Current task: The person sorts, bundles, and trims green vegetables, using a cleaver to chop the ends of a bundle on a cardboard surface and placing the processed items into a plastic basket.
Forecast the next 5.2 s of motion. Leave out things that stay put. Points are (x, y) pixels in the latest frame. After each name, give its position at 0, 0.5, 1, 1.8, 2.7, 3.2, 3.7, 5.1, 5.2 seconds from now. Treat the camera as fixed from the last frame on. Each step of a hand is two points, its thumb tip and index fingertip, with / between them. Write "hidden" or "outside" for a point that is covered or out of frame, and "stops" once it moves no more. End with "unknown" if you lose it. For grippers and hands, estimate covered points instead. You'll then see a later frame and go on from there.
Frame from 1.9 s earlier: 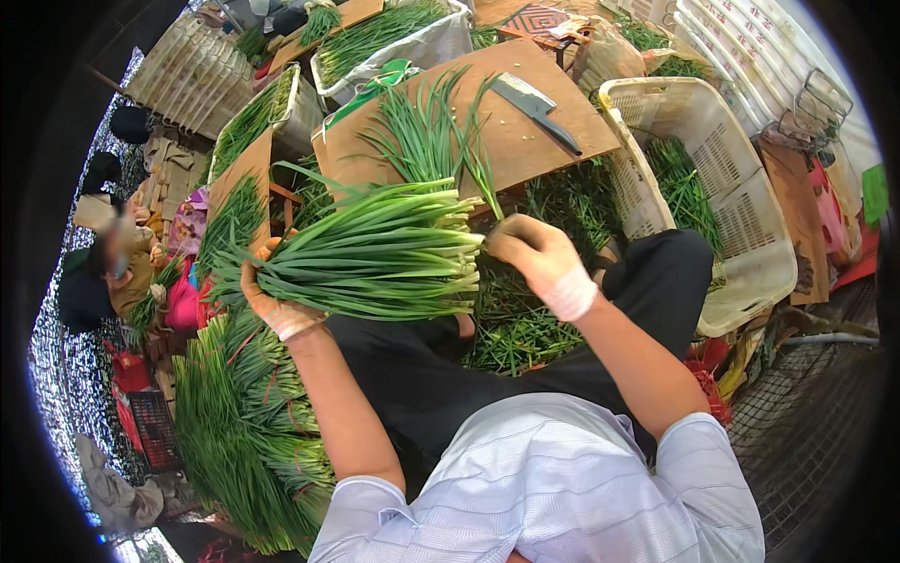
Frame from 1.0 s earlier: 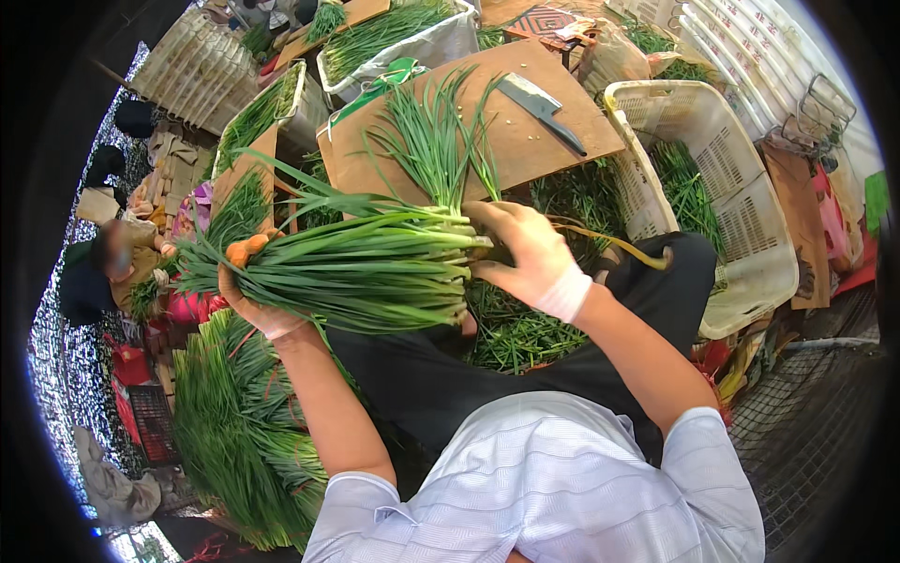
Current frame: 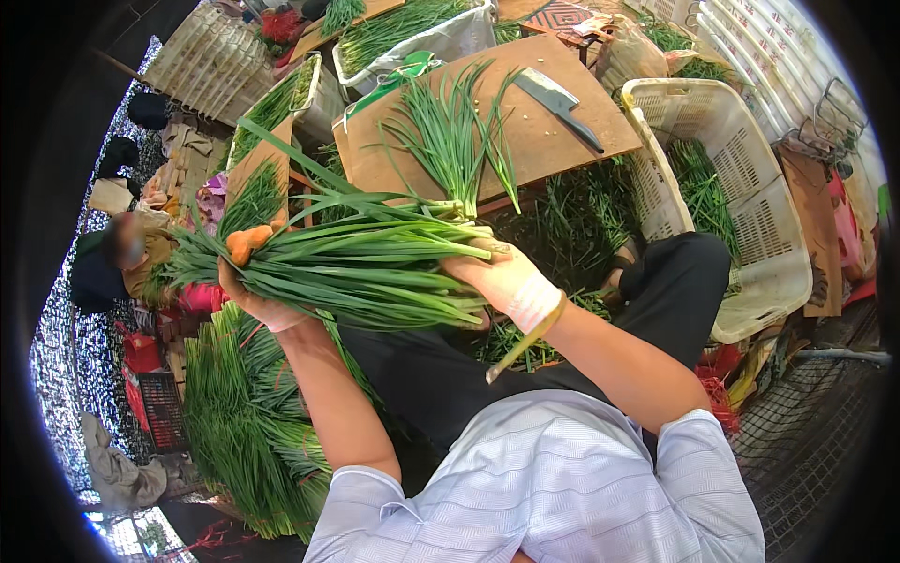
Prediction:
large bunch of garlic chives: (345, 265) (342, 261) (349, 261) (346, 247) (356, 256) (283, 278) (263, 297) (306, 281) (304, 281)
left hand: (221, 257)/(246, 248) (212, 262)/(233, 241) (220, 262)/(244, 233) (235, 245)/(246, 230) (236, 248)/(254, 239) (162, 305)/(169, 276) (150, 315)/(155, 284) (213, 274)/(234, 258) (214, 272)/(235, 258)
right hand: (439, 264)/(432, 249) (583, 325)/(592, 313) (436, 303)/(426, 256) (465, 230)/(462, 228) (472, 235)/(476, 217) (599, 303)/(600, 300) (562, 326)/(557, 308) (387, 271)/(374, 248) (383, 272)/(371, 247)

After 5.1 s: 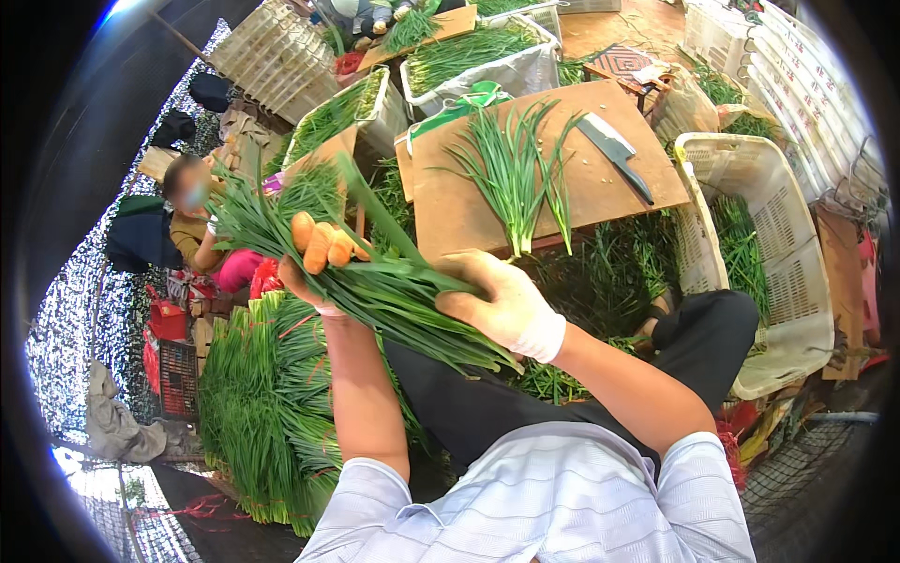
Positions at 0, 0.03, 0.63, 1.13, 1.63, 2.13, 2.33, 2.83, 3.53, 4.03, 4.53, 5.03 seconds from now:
large bunch of garlic chives: (373, 289) (371, 288) (440, 225) (625, 160) (566, 212) (524, 213) (531, 211) (499, 219) (448, 235) (431, 233) (435, 244) (424, 257)
broad green weed leaf: hidden hidden hidden hidden hidden (465, 175) (492, 172) (505, 208) (453, 224) (430, 226) (440, 224) (629, 249)
left hand: (282, 265)/(304, 254) (283, 263)/(305, 254) (397, 138)/(421, 133) (624, 195)/(571, 89) (537, 175)/(578, 170) (504, 159)/(516, 156) (521, 162)/(519, 153) (462, 156)/(485, 167) (392, 185)/(414, 185) (381, 191)/(405, 190) (381, 201)/(401, 195) (331, 225)/(344, 217)
right hand: (451, 293)/(440, 269) (448, 293)/(438, 268) (452, 217)/(444, 174) (624, 148)/(595, 114) (549, 166)/(530, 147) (517, 204)/(532, 151) (518, 244)/(521, 182) (548, 220)/(532, 205) (559, 238)/(558, 245) (493, 241)/(497, 211) (500, 230)/(508, 221) (718, 183)/(704, 189)

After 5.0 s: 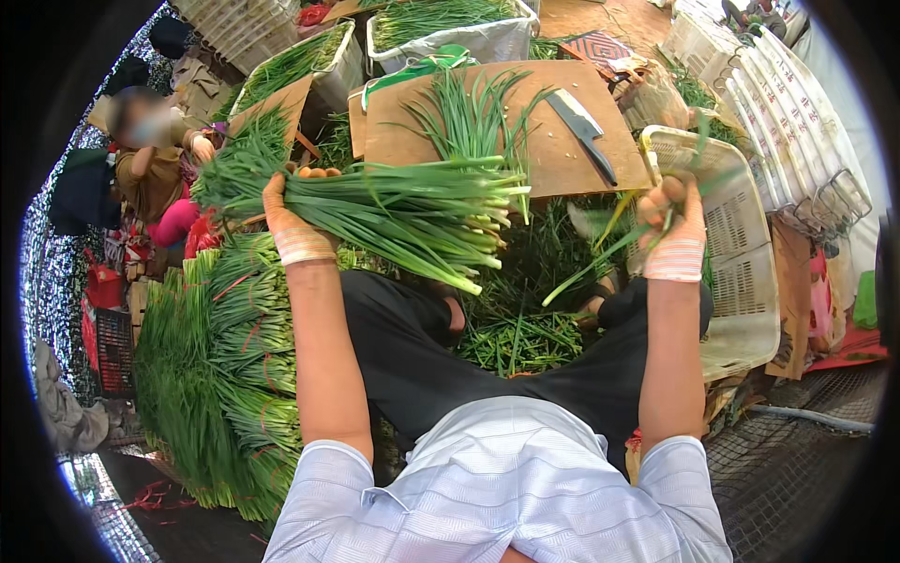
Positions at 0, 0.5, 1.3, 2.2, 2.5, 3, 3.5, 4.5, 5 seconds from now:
large bunch of garlic chives: (380, 211) (384, 209) (382, 212) (402, 216) (380, 216) (386, 212) (383, 216) (385, 223) (343, 221)
left hand: (283, 169)/(298, 161) (270, 177)/(289, 168) (304, 187)/(327, 186) (303, 191)/(332, 182) (287, 199)/(313, 189) (291, 189)/(318, 188) (285, 202)/(308, 198) (288, 188)/(312, 183) (230, 205)/(249, 193)
right hand: (697, 178)/(682, 181) (495, 229)/(496, 220) (460, 235)/(464, 229) (522, 219)/(528, 212) (591, 235)/(599, 233) (486, 221)/(496, 213) (537, 314)/(533, 317) (529, 212)/(534, 208) (575, 277)/(583, 255)

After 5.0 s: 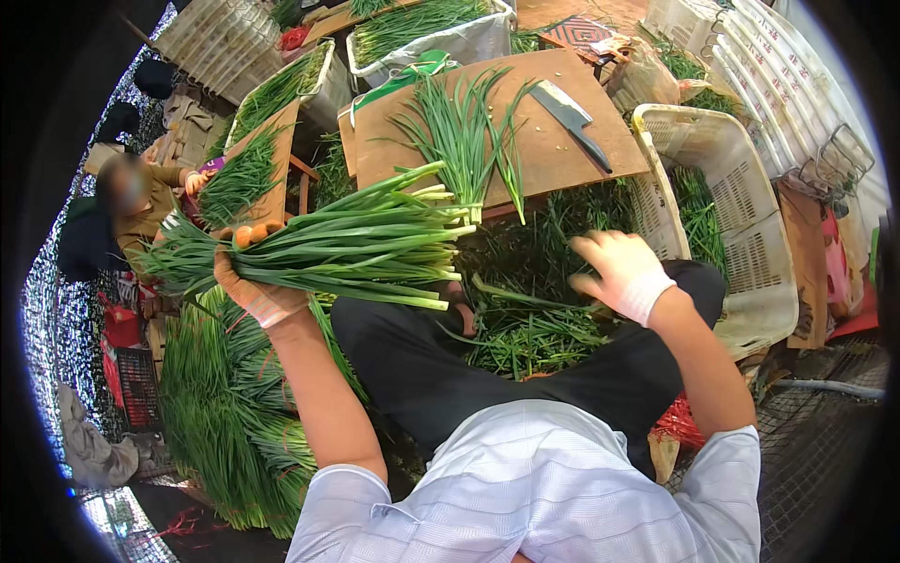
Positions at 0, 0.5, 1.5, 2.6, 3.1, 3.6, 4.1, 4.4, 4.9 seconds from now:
large bunch of garlic chives: (330, 251) (329, 260) (340, 251) (339, 262) (342, 262) (345, 265) (352, 272) (341, 267) (350, 270)
left hand: (222, 251)/(237, 238) (217, 256)/(226, 227) (237, 236)/(247, 205) (230, 260)/(233, 225) (229, 262)/(228, 229) (234, 259)/(235, 226) (244, 252)/(251, 225) (232, 259)/(238, 237) (237, 259)/(243, 233)
right hand: (569, 275)/(576, 251) (460, 241)/(460, 230) (442, 246)/(450, 229) (506, 262)/(514, 268) (502, 274)/(496, 252) (465, 276)/(462, 247) (510, 268)/(525, 261) (561, 288)/(561, 274) (457, 252)/(453, 231)

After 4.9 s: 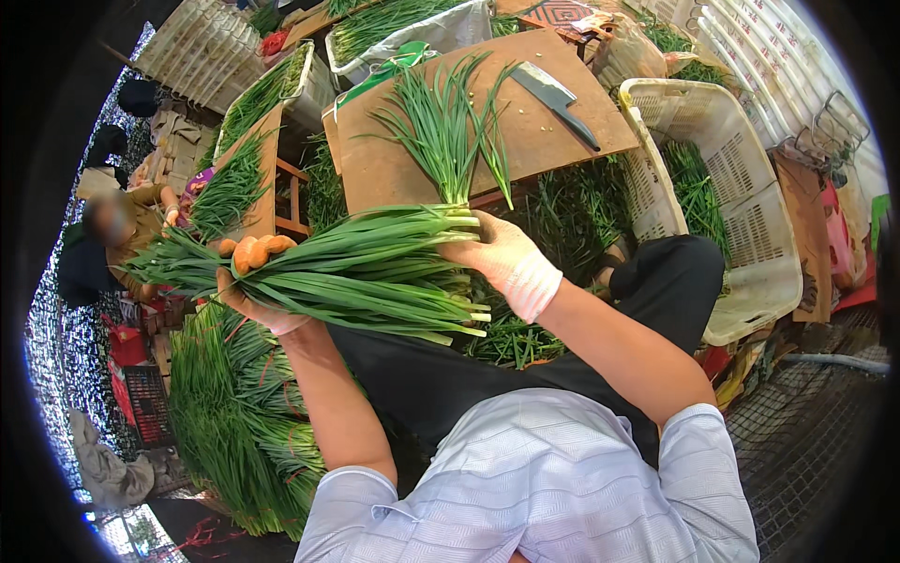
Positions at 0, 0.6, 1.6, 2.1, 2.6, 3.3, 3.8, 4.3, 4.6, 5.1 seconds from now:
large bunch of garlic chives: (335, 272) (339, 280) (329, 285) (317, 302) (335, 297) (328, 296) (496, 182) (610, 184) (608, 178) (611, 186)
single chive stalk: hidden (480, 237) (459, 241) (545, 93) (482, 136) (489, 139) hidden hidden hidden hidden
left hand: (223, 272)/(226, 246) (234, 269)/(236, 248) (224, 286)/(226, 265) (232, 303)/(232, 284) (246, 293)/(250, 274) (246, 288)/(252, 267) (522, 91)/(506, 74) (509, 221)/(512, 213) (574, 284)/(560, 271) (553, 279)/(548, 286)
right hand: (438, 245)/(435, 223) (488, 247)/(481, 239) (473, 267)/(467, 231) (544, 134)/(554, 136) (473, 185)/(479, 177) (504, 233)/(490, 221) (492, 194)/(481, 154) (647, 127)/(593, 114) (642, 124)/(590, 112) (650, 128)/(608, 119)

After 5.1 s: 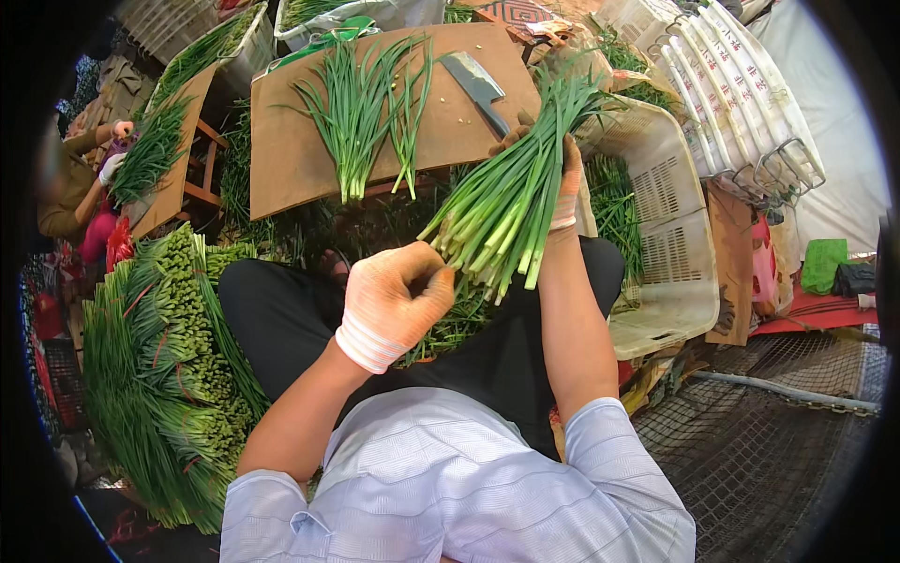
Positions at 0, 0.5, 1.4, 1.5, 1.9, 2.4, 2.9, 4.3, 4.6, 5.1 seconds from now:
large bunch of garlic chives: (520, 186) (532, 173) (553, 160) (552, 159) (558, 166) (575, 180) (576, 184) (553, 165) stops
left hand: (436, 278)/(430, 285) (450, 278)/(444, 247) (441, 281)/(445, 269) (460, 270)/(464, 260) (548, 228)/(544, 254) (435, 278)/(436, 248) (479, 181)/(474, 194) (480, 169)/(484, 165) (412, 260)/(409, 258) (429, 243)/(424, 220)
right hand: (575, 133)/(531, 116) (588, 130)/(557, 122) (617, 145)/(587, 123) (617, 145)/(586, 123) (620, 146)/(587, 123) (625, 152)/(595, 131) (629, 144)/(597, 122) (616, 147)/(584, 120) (625, 156)/(594, 127) (618, 152)/(588, 127)

